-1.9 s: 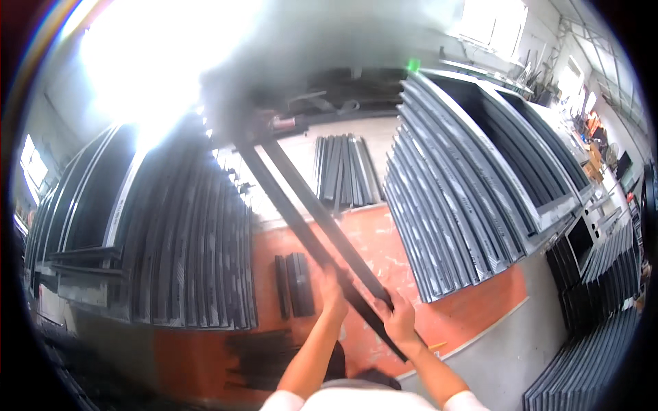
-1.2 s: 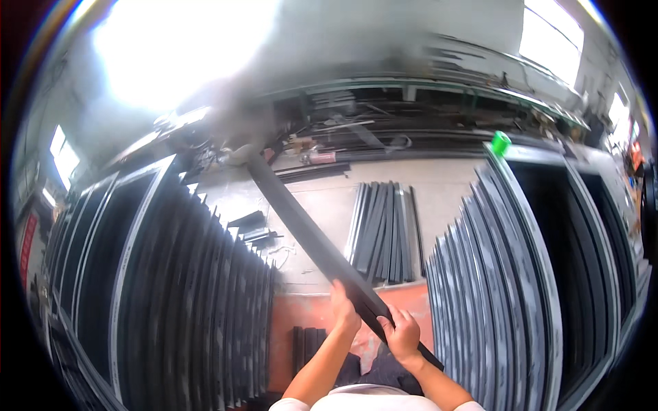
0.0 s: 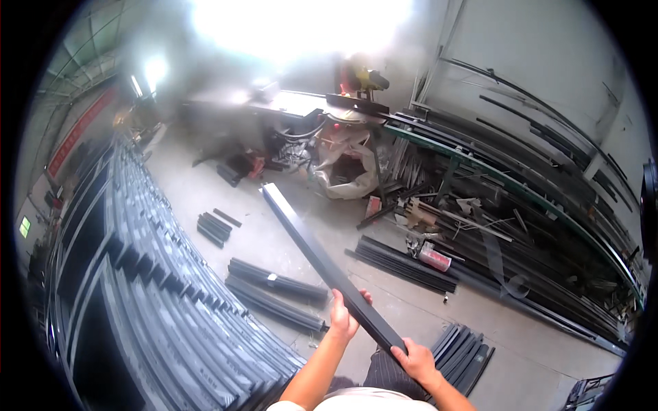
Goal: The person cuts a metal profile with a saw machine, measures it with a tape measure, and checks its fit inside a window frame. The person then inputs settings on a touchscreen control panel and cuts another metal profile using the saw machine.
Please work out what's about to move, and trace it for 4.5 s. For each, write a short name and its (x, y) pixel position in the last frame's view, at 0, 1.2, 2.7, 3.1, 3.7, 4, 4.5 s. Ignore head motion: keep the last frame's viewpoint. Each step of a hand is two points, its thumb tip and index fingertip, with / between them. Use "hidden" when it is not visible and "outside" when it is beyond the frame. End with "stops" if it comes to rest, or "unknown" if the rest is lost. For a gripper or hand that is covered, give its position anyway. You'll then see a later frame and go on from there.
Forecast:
pair of long dark gray metal profiles: (334, 275) (286, 128) (318, 111) (318, 115) (320, 110) (317, 106) (313, 114)
left hand: (331, 290)/(359, 290) (296, 131)/(298, 135) (308, 113)/(311, 109) (308, 112)/(311, 108) (306, 112)/(310, 110) (304, 112)/(308, 109) (317, 118)/(320, 114)
right hand: (391, 352)/(402, 344) (316, 149)/(325, 146) (325, 110)/(326, 108) (318, 119)/(320, 119) (356, 120)/(360, 117) (357, 114)/(361, 107) (326, 58)/(325, 54)

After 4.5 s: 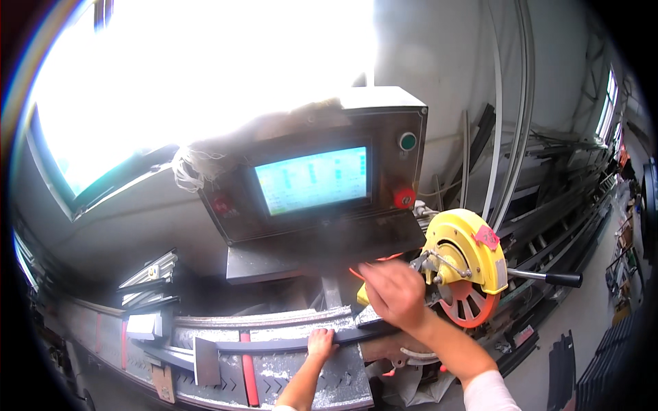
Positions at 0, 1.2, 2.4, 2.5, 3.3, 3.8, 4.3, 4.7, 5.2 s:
right hand: (371, 280)/(366, 269) (320, 216)/(311, 202) (337, 208)/(322, 199) (335, 211)/(319, 201) (365, 225)/(348, 215) (365, 218)/(352, 206) (368, 219)/(358, 210) stops

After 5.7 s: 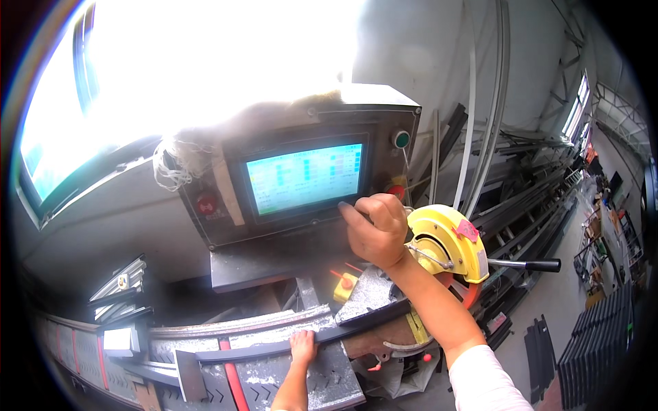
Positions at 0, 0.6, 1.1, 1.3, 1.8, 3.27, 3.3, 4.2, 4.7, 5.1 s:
pair of long dark gray metal profiles: (305, 340) (304, 340) (305, 341) (306, 340) (307, 340) (318, 335) stops
yellow miter saw head with lever handle: (451, 249) (451, 249) (451, 249) (451, 249) (451, 249) (449, 255) (447, 256) (434, 296) stops
right hand: (357, 217)/(346, 207) (293, 211)/(291, 182) (278, 225)/(266, 192) (276, 224)/(265, 188) (295, 213)/(299, 189) (523, 266)/(536, 254) (522, 275)/(535, 264) (483, 362)/(490, 358) (475, 363)/(482, 361) (473, 364)/(481, 363)

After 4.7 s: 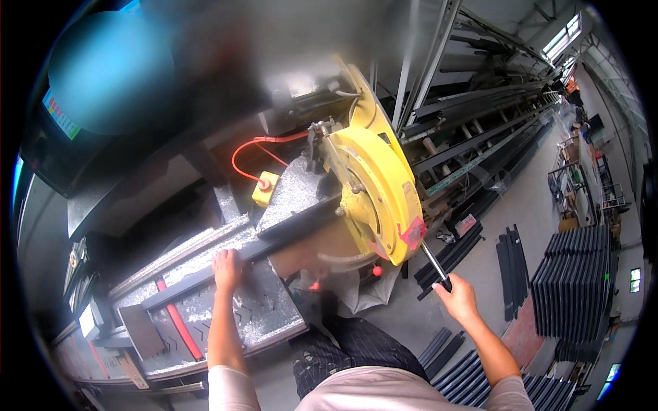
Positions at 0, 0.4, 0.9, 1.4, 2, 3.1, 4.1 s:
pair of long dark gray metal profiles: (247, 255) (244, 254) (246, 249) (237, 245) (246, 252) stops
yellow miter saw head with lever handle: (376, 193) (374, 194) (362, 200) (367, 193) (369, 193) (374, 193) (377, 195)
left hand: (242, 266)/(235, 254) (240, 265)/(234, 257) (233, 263)/(229, 257) (229, 261)/(223, 253) (237, 264)/(232, 253) (239, 265)/(234, 253) (243, 263)/(236, 252)
right hand: (435, 287)/(444, 284) (432, 287)/(443, 286) (417, 285)/(428, 288) (428, 286)/(438, 285) (436, 287)/(446, 286) stops

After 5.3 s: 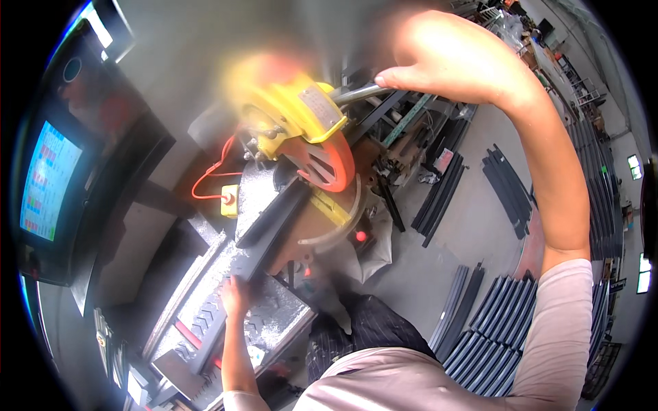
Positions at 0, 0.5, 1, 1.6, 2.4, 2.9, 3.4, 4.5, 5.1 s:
pair of long dark gray metal profiles: (243, 281) (264, 319) (285, 358) (297, 367) (298, 370) (299, 371) (301, 369) (300, 362) (291, 340)
left hand: (246, 288)/(236, 280) (263, 336)/(254, 325) (277, 374)/(297, 368) (288, 377)/(314, 374) (290, 378)/(316, 380) (292, 381)/(318, 382) (303, 376)/(317, 375) (324, 358)/(309, 347) (287, 357)/(269, 348)
right hand: (386, 79)/(422, 67) (412, 85)/(419, 74) (393, 68)/(405, 63) (392, 66)/(403, 65) (403, 74)/(412, 69) (399, 71)/(409, 63) (404, 84)/(418, 69) (333, 342)/(298, 320) (362, 315)/(356, 304)

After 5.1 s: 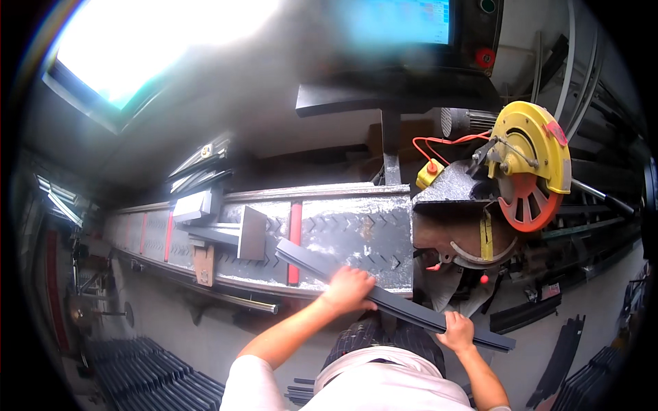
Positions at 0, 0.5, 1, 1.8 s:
pair of long dark gray metal profiles: (382, 298) (371, 303) (398, 325) (429, 339)
left hand: (371, 306)/(366, 287) (357, 308)/(349, 290) (352, 338)/(347, 313) (426, 353)/(418, 336)
right hand: (438, 330)/(446, 317) (428, 337)/(434, 321) (433, 334)/(439, 320) (451, 366)/(455, 362)

